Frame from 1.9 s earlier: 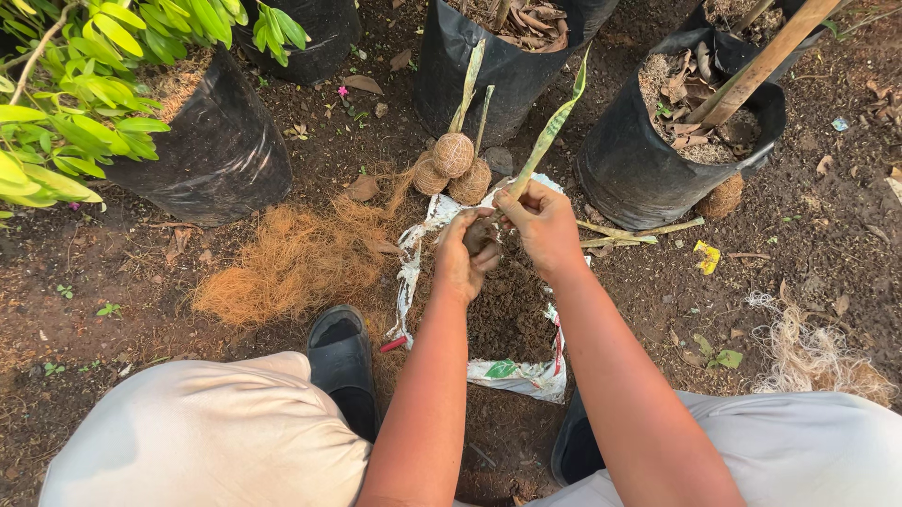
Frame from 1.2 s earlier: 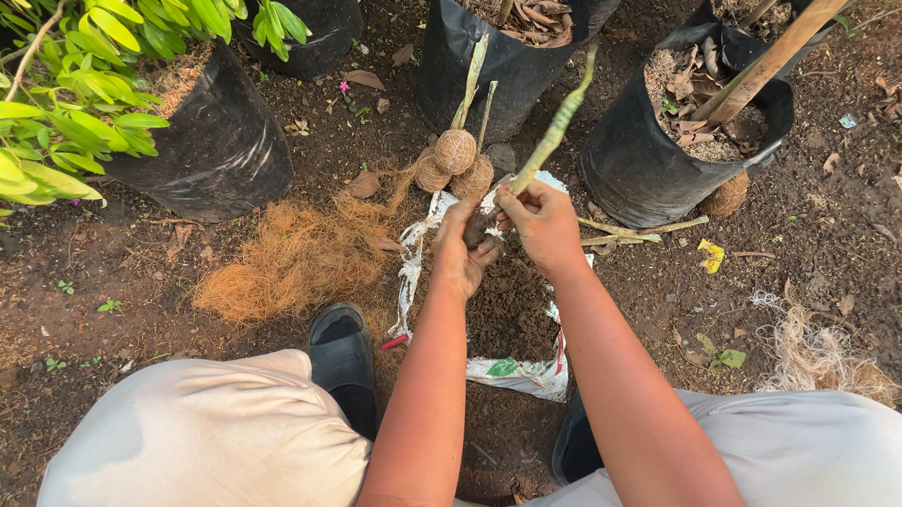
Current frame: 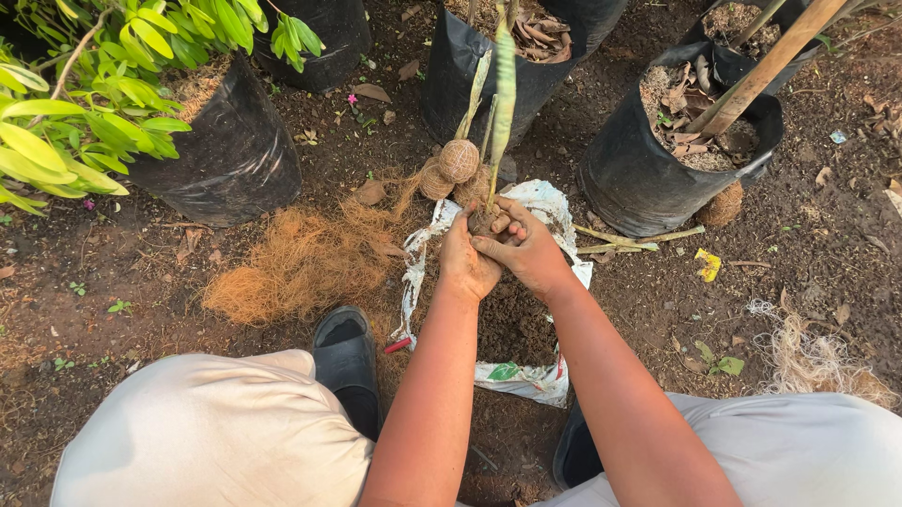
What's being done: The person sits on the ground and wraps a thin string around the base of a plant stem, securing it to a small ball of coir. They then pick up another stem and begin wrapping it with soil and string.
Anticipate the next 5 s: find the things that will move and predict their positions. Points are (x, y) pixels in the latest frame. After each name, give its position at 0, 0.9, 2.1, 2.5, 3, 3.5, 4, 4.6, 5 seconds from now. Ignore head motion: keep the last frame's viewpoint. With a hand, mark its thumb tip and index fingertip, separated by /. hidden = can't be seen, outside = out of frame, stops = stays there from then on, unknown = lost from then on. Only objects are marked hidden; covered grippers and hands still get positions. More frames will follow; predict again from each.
snake plant cutting with soil ball: (500, 134) (484, 135) (484, 166) (454, 176) (486, 159) (514, 171) (502, 154) (536, 143) (488, 153)
left hand: (469, 202)/(497, 207) (470, 211)/(491, 211) (457, 216)/(474, 195) (468, 219)/(498, 204) (490, 212)/(517, 210) (492, 211)/(525, 214) (488, 220)/(526, 221) (476, 218)/(478, 207) (514, 196)/(507, 182)
right hand: (477, 245)/(486, 203) (485, 232)/(489, 200) (464, 240)/(463, 224) (486, 231)/(469, 228) (490, 231)/(477, 221) (491, 241)/(483, 225) (482, 240)/(480, 217) (502, 205)/(489, 215) (488, 239)/(487, 248)

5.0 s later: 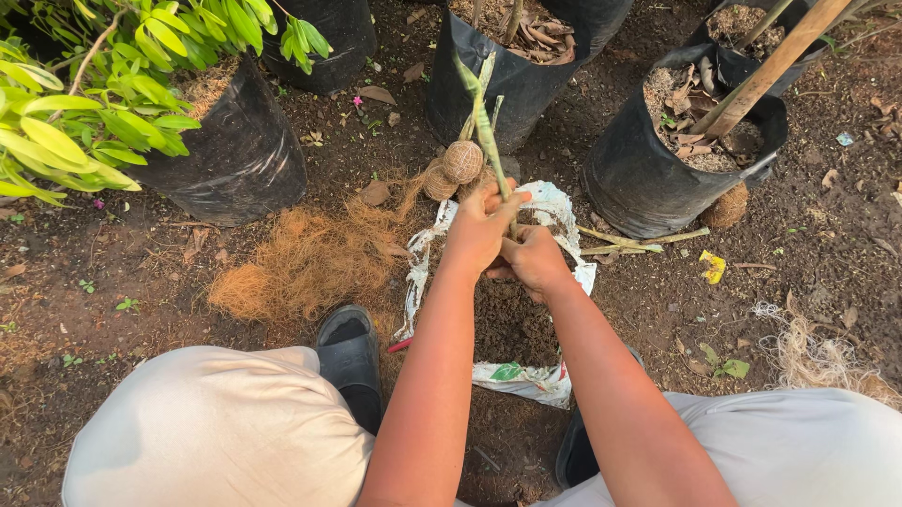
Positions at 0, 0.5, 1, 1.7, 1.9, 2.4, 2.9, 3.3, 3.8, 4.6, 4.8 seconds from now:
snake plant cutting with soil ball: (492, 155) (474, 169) (476, 181) (469, 191) (462, 197) (475, 191) (482, 203) (448, 215) (444, 224) (433, 206) (450, 197)
left hand: (518, 196)/(510, 183) (490, 196)/(501, 194) (498, 211)/(509, 208) (505, 224)/(512, 219) (489, 220)/(498, 220) (510, 217)/(509, 213) (522, 229)/(519, 218) (496, 235)/(502, 232) (465, 243)/(466, 237) (464, 250)/(468, 239) (468, 249)/(464, 242)
right hand: (491, 240)/(490, 249) (486, 254)/(482, 244) (514, 220)/(505, 232) (527, 226)/(509, 230) (518, 225)/(496, 241) (525, 217)/(511, 227) (540, 219)/(529, 233) (527, 226)/(507, 234) (493, 256)/(488, 249) (517, 243)/(520, 231) (519, 238)/(516, 225)

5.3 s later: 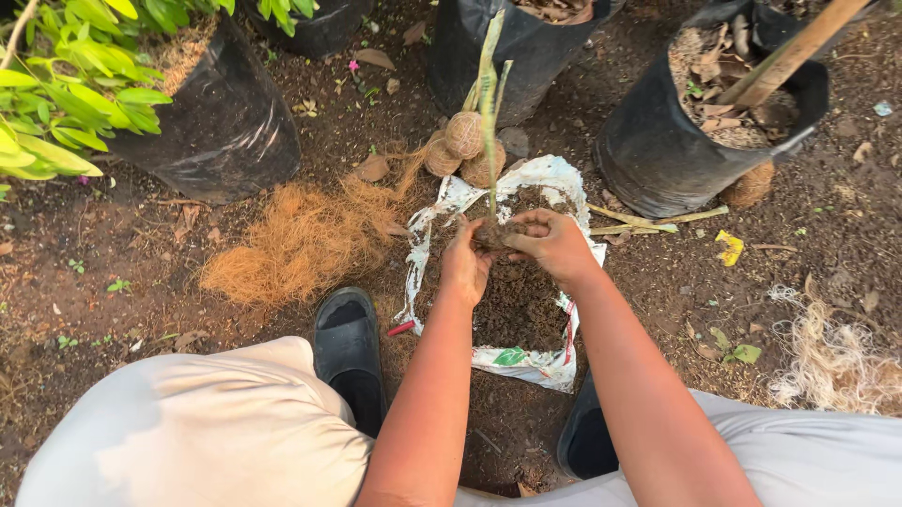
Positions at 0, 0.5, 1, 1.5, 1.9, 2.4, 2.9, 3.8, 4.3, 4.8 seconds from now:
snake plant cutting with soil ball: (489, 152) (490, 169) (537, 175) (484, 164) (480, 164) (475, 167) (484, 170) (439, 170) (535, 182) (529, 208)
left hand: (460, 218)/(486, 218) (467, 206)/(492, 230) (496, 209)/(507, 238) (513, 221)/(507, 229) (516, 231)/(508, 227) (508, 240)/(518, 229) (512, 257)/(517, 245) (501, 240)/(506, 235) (523, 257)/(514, 238) (487, 227)/(503, 236)
right hand: (511, 240)/(511, 225) (496, 253)/(507, 248) (524, 261)/(529, 252) (516, 243)/(515, 237) (527, 238)/(523, 236) (530, 247)/(535, 244) (534, 262)/(535, 255) (545, 256)/(546, 249) (521, 216)/(519, 201) (503, 234)/(504, 236)

